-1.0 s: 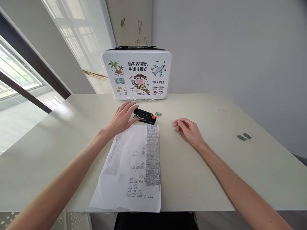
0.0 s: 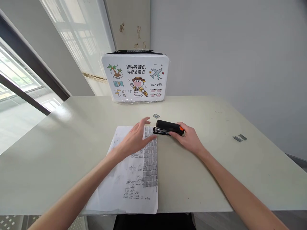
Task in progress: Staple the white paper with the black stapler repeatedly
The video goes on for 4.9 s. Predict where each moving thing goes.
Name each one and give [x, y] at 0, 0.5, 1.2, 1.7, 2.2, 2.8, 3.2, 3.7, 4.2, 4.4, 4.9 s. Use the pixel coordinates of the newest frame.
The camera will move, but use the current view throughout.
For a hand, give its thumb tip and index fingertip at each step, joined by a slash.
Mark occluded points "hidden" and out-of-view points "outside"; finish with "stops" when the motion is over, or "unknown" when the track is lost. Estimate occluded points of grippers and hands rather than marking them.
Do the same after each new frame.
black stapler: [169, 128] [186, 140] [184, 144] stops
white printed paper: [127, 167] [127, 153] stops
silver staple strip: [157, 116] [157, 116] [157, 116] [157, 116] [157, 116] [161, 121] [164, 125] [165, 141] stops
left hand: [156, 136]/[152, 120] [142, 138]/[139, 124] [175, 147]/[174, 144] [172, 149]/[171, 144] [163, 148]/[161, 143] [159, 117]/[159, 116] [166, 127]/[168, 125] [165, 139]/[166, 139] stops
right hand: [170, 132]/[172, 129] [188, 143]/[187, 140] [197, 133]/[189, 134] [184, 146]/[184, 142] stops

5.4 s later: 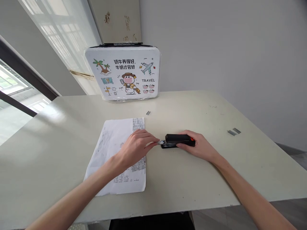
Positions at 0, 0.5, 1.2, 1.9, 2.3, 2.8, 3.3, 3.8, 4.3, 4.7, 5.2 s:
black stapler: [178, 141] [178, 141] [176, 144] [177, 144] [175, 152] [179, 168] [178, 168] [171, 172] [168, 172] stops
white printed paper: [119, 154] [119, 154] [119, 154] [119, 154] [119, 160] [122, 170] [132, 162] stops
left hand: [158, 143]/[161, 143] [158, 143]/[160, 143] [163, 148]/[161, 147] [151, 152]/[152, 144] [124, 209]/[131, 174] [124, 210]/[149, 200] [132, 200]/[161, 189] [148, 199]/[169, 186] stops
right hand: [178, 144]/[176, 139] [177, 144]/[177, 139] [186, 132]/[177, 135] [176, 146]/[175, 141] [175, 155]/[175, 150] [179, 173]/[177, 166] [174, 150]/[169, 157] [157, 154]/[153, 148] [155, 157]/[153, 149] [153, 156]/[154, 148] unknown

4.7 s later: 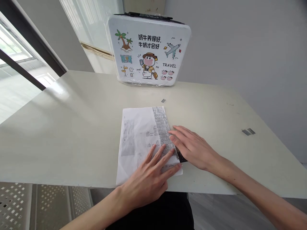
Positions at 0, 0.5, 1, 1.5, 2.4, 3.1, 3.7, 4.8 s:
black stapler: [183, 156] [183, 156] [182, 156] [180, 158] [186, 155] [213, 148] [242, 145] [167, 117]
white printed paper: [147, 143] [146, 144] [146, 143] [146, 143] [146, 143] [148, 142] [200, 147] [213, 127]
left hand: [162, 176]/[181, 166] [162, 177]/[181, 167] [163, 177]/[181, 166] [162, 177]/[180, 166] [161, 177]/[181, 167] [141, 162]/[151, 144] [185, 168]/[189, 146] [144, 106]/[146, 108]

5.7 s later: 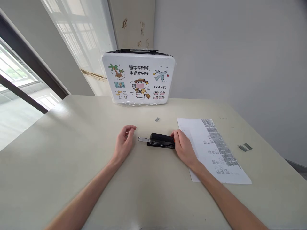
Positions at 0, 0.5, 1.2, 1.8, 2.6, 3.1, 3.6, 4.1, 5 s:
black stapler: [161, 141] [160, 142] [160, 140] [164, 135] [143, 121] stops
silver staple strip: hidden hidden [134, 139] [136, 141] [179, 137] [204, 135] [238, 142] stops
left hand: [133, 129]/[136, 130] [134, 128]/[141, 130] [137, 133]/[140, 130] [144, 141]/[148, 133] [134, 129]/[146, 131] [140, 130]/[152, 136] [143, 132]/[151, 137] [147, 138]/[141, 146] [148, 140]/[145, 144]
right hand: [176, 132]/[172, 139] [168, 146]/[160, 143] [171, 146]/[162, 145] [165, 139]/[164, 134] [139, 140]/[142, 136] [205, 138]/[204, 137] [232, 141]/[233, 139] [167, 164]/[167, 168] [162, 169]/[161, 172]

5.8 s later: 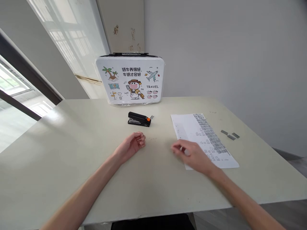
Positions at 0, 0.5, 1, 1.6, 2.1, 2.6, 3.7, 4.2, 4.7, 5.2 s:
black stapler: [139, 119] [139, 119] [139, 119] [139, 119] [139, 119] [139, 119] [139, 121] [174, 135] [189, 149] [189, 149]
white printed paper: [201, 140] [201, 140] [178, 165] [135, 179] [130, 175] [130, 175] [130, 175] [127, 171] [126, 168] [127, 167]
left hand: [142, 134]/[140, 138] [141, 132]/[144, 134] [145, 136]/[147, 139] [145, 148]/[145, 140] [127, 130]/[127, 131] [117, 124]/[116, 128] [120, 127]/[118, 130] [127, 135]/[120, 133] [127, 132]/[119, 132] [142, 137]/[140, 137]
right hand: [173, 149]/[173, 153] [200, 141]/[197, 129] [179, 168]/[177, 148] [163, 146]/[160, 143] [165, 131]/[163, 133] [164, 132]/[163, 134] [141, 123]/[142, 120] [179, 138]/[180, 133] [197, 151]/[194, 146] [204, 143]/[195, 143]

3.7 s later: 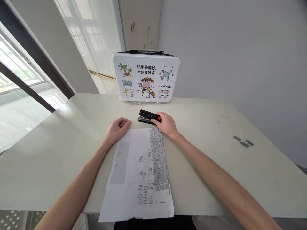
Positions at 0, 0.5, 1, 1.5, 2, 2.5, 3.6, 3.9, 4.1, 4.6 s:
black stapler: [150, 118] [186, 135] [201, 150] stops
white printed paper: [139, 171] [136, 166] [134, 163] [137, 161] stops
silver staple strip: [162, 115] [162, 115] [162, 115] [162, 115] [162, 115] [162, 115] [174, 142] [176, 146] [177, 147] hidden
left hand: [131, 122]/[129, 125] [138, 131]/[130, 128] [137, 128]/[130, 127] [153, 134]/[151, 134] [189, 152]/[183, 149] [174, 139]/[169, 135] [175, 143]/[177, 142] [178, 147]/[177, 146] stops
right hand: [152, 120]/[153, 117] [191, 138]/[192, 134] [209, 153]/[205, 148] [217, 145]/[206, 145] [208, 151]/[204, 146] [205, 153]/[203, 147] stops

